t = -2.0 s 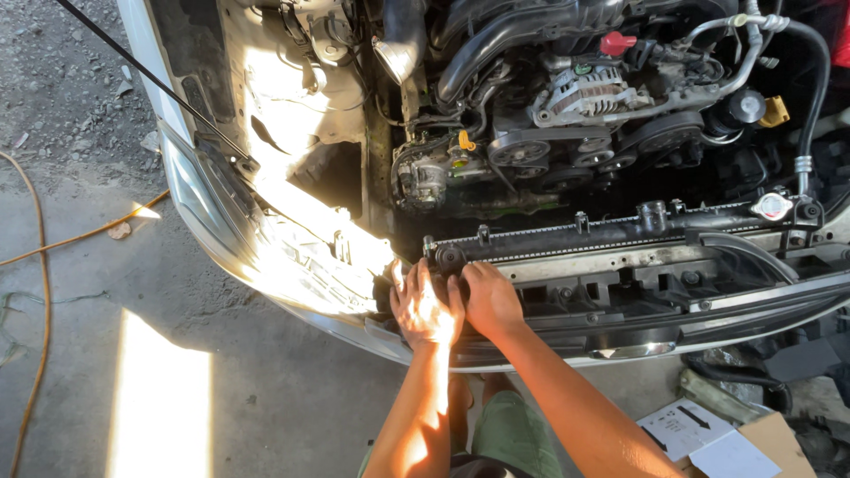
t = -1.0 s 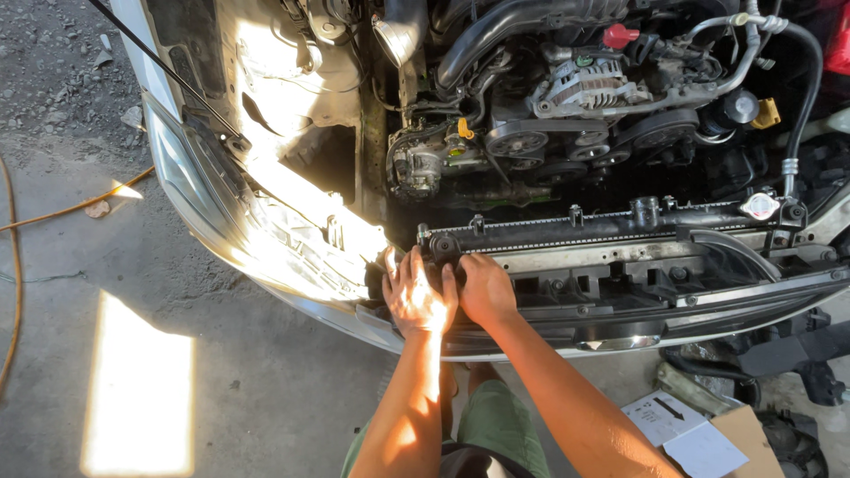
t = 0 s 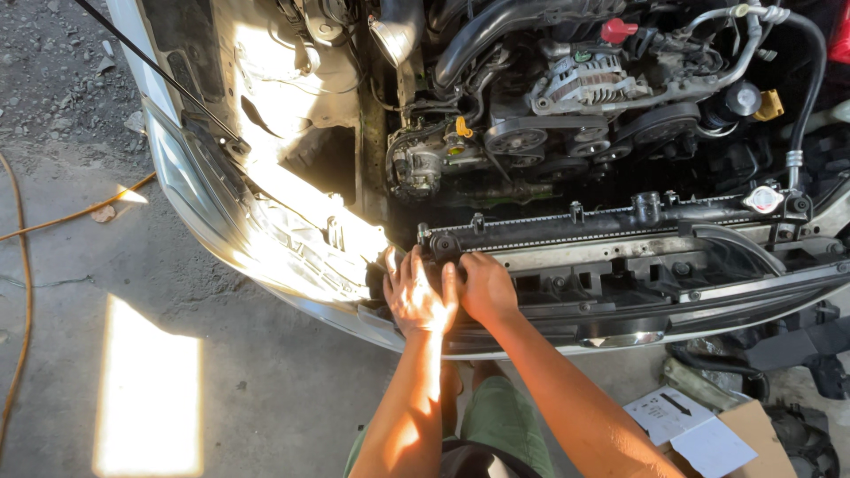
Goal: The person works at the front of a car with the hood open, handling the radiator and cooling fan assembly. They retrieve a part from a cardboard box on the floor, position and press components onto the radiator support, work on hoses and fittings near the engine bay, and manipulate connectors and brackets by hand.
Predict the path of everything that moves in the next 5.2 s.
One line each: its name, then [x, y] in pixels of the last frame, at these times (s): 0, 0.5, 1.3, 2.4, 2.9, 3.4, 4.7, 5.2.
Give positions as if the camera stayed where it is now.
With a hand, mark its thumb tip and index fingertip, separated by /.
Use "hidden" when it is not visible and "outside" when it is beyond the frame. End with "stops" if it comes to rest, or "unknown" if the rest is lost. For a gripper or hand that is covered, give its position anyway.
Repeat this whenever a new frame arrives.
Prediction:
left hand: [448, 265]/[417, 247] [433, 270]/[421, 248] [406, 228]/[402, 210] [401, 199]/[397, 200] [399, 197]/[397, 201] [396, 201]/[396, 201] [395, 195]/[396, 196] [372, 190]/[375, 187]
right hand: [456, 268]/[465, 270] [459, 268]/[463, 261] [454, 271]/[463, 271] [415, 188]/[410, 183] [417, 182]/[411, 179] [415, 184]/[405, 193] [409, 187]/[400, 190] [364, 192]/[380, 186]

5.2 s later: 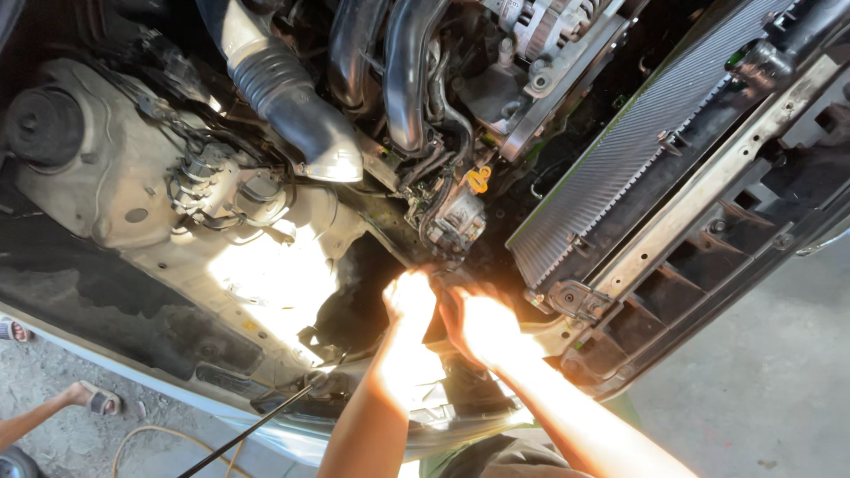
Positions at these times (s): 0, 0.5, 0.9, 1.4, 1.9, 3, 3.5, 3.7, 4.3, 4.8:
left hand: [435, 277]/[433, 268] [453, 268]/[428, 263] [452, 252]/[432, 254] [449, 255]/[425, 248] [439, 261]/[427, 256] [698, 263]/[671, 255] outside/[768, 3] outside outside outside
right hand: [445, 312]/[450, 290] [541, 341]/[546, 325] [536, 340]/[543, 335] [532, 343]/[539, 339] [528, 347]/[534, 342] outside outside outside outside outside

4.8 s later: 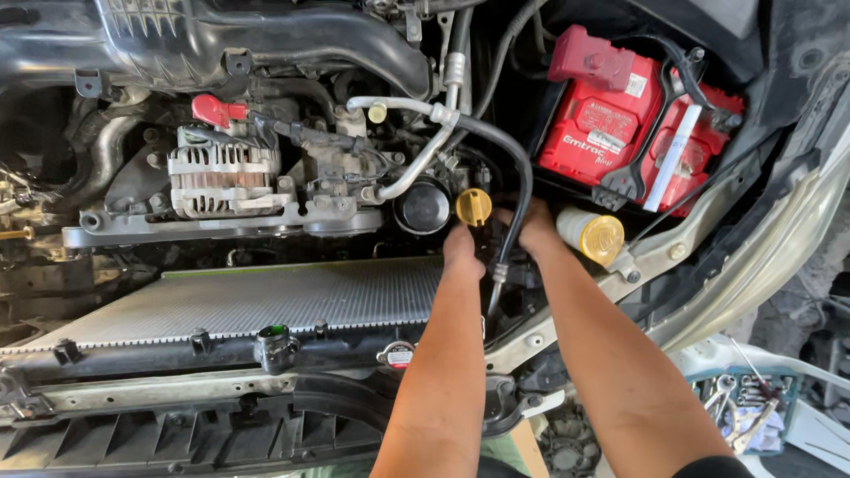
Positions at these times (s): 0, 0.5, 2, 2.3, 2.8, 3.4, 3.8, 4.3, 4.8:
right hand: [483, 204]/[487, 189] [476, 212]/[488, 193] [501, 224]/[502, 210] [495, 223]/[495, 209] [495, 213]/[497, 177] [499, 201]/[502, 157] [510, 215]/[500, 167] [522, 219]/[511, 200] [487, 217]/[500, 180]

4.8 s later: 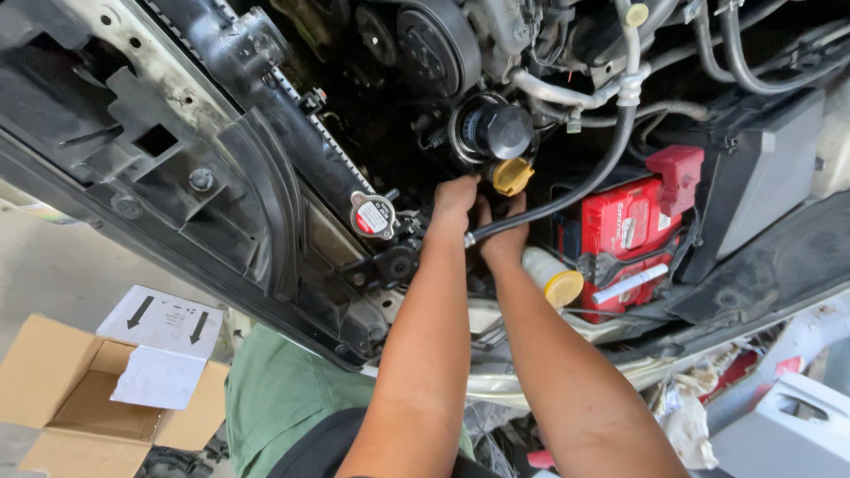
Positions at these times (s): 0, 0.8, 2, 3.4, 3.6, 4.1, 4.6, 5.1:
left hand: [484, 162]/[483, 175] [484, 162]/[488, 173] [480, 167]/[487, 177] [480, 165]/[477, 181] [482, 166]/[477, 180] [484, 167]/[480, 186] [479, 166]/[478, 181] [482, 170]/[471, 193]
right hand: [477, 195]/[509, 182] [476, 186]/[492, 173] [477, 187]/[490, 175] [481, 188]/[488, 181] [480, 189]/[488, 180] [480, 188]/[484, 182] stops

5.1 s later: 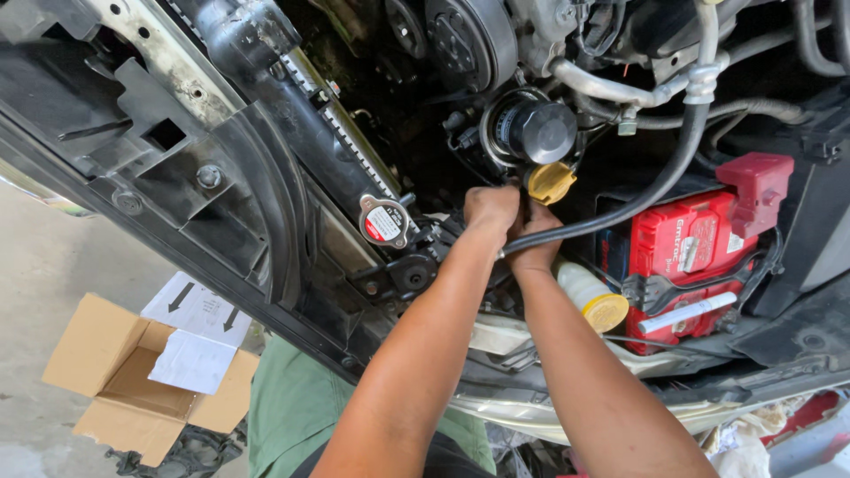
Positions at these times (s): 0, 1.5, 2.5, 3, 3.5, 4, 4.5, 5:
left hand: [518, 175]/[506, 199] [515, 175]/[506, 198] [517, 175]/[509, 200] [514, 173]/[516, 186] [516, 170]/[510, 191] [517, 170]/[520, 184] [514, 172]/[517, 183] [518, 174]/[516, 198]

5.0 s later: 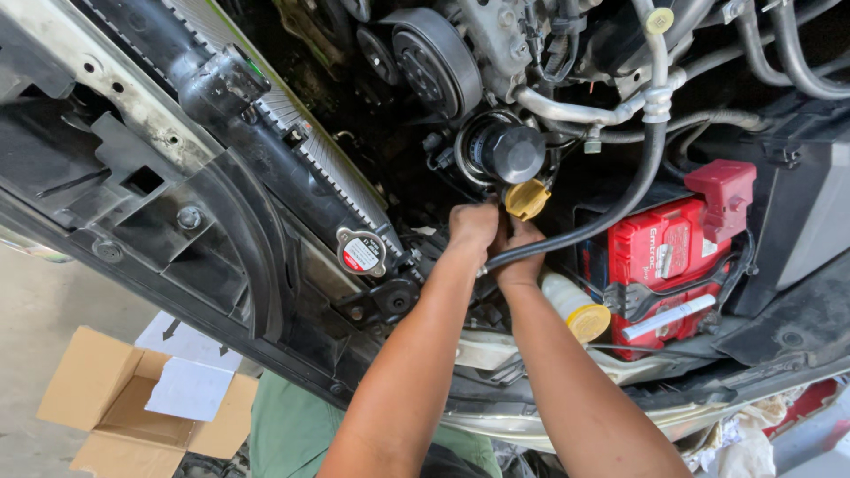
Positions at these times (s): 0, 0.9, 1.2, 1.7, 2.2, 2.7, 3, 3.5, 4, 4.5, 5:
small black connector: [491, 199] [492, 210] [492, 215] [310, 186] [265, 79] [265, 77] [262, 71] [249, 68] [246, 62] [279, 29] hidden
left hand: [498, 188]/[498, 211] [495, 214]/[487, 224] [512, 213]/[503, 198] [347, 177]/[338, 116] [292, 160]/[308, 89] [280, 150]/[310, 91] [273, 148]/[307, 88] [258, 140]/[297, 85] [254, 135]/[292, 76] [301, 61]/[276, 30] outside
right hand: [496, 213]/[501, 210] [488, 236]/[502, 215] [468, 256]/[469, 227] [471, 308]/[484, 294] [479, 307]/[497, 300] [483, 304]/[501, 304] [483, 305]/[499, 307] [492, 300]/[504, 305] [503, 303]/[511, 308] [502, 295]/[507, 301] [502, 289]/[509, 296]

